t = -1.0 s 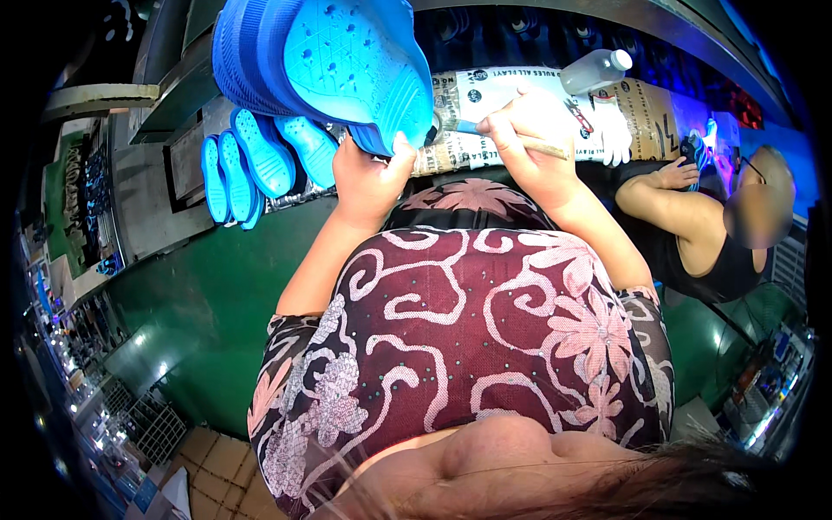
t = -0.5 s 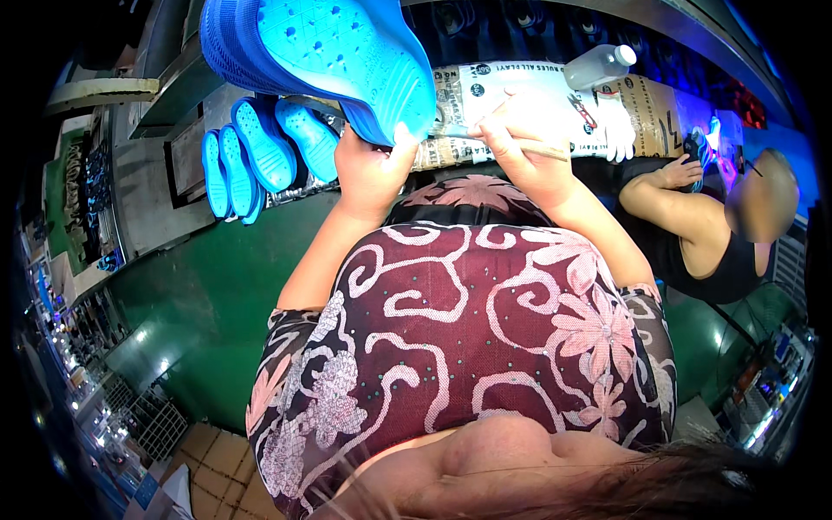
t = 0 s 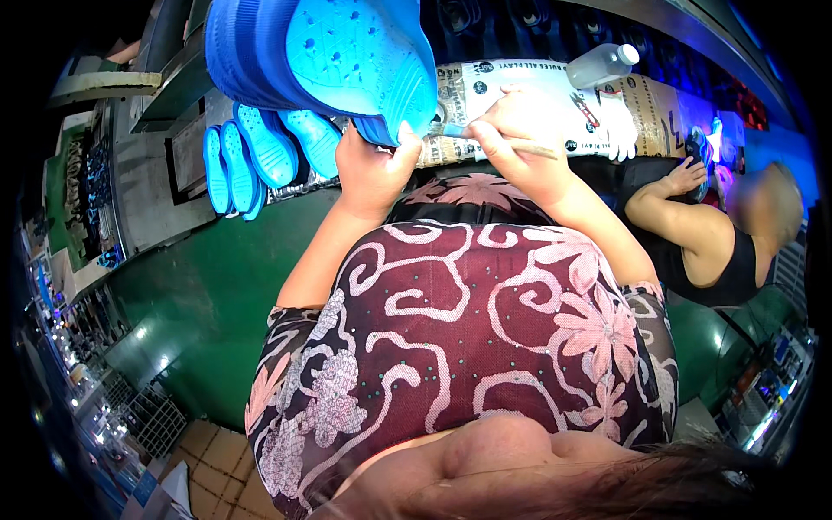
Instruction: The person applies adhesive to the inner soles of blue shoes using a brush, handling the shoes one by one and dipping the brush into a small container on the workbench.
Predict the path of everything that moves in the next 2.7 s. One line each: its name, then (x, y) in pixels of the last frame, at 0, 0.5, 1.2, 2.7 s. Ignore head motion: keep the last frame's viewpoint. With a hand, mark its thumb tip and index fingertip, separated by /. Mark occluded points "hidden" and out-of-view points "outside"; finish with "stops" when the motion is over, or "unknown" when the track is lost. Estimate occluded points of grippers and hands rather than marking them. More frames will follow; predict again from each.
stack of blue shoe soles: (338, 58) (321, 22) hidden hidden
wooden-handled glue brush: (494, 138) (572, 135) (595, 172) (552, 144)
left hand: (408, 126)/(393, 109) (408, 111)/(397, 87) outside (268, 160)/(263, 173)
right hand: (482, 126)/(481, 134) (564, 121)/(549, 125) (609, 159)/(586, 161) (556, 132)/(537, 140)

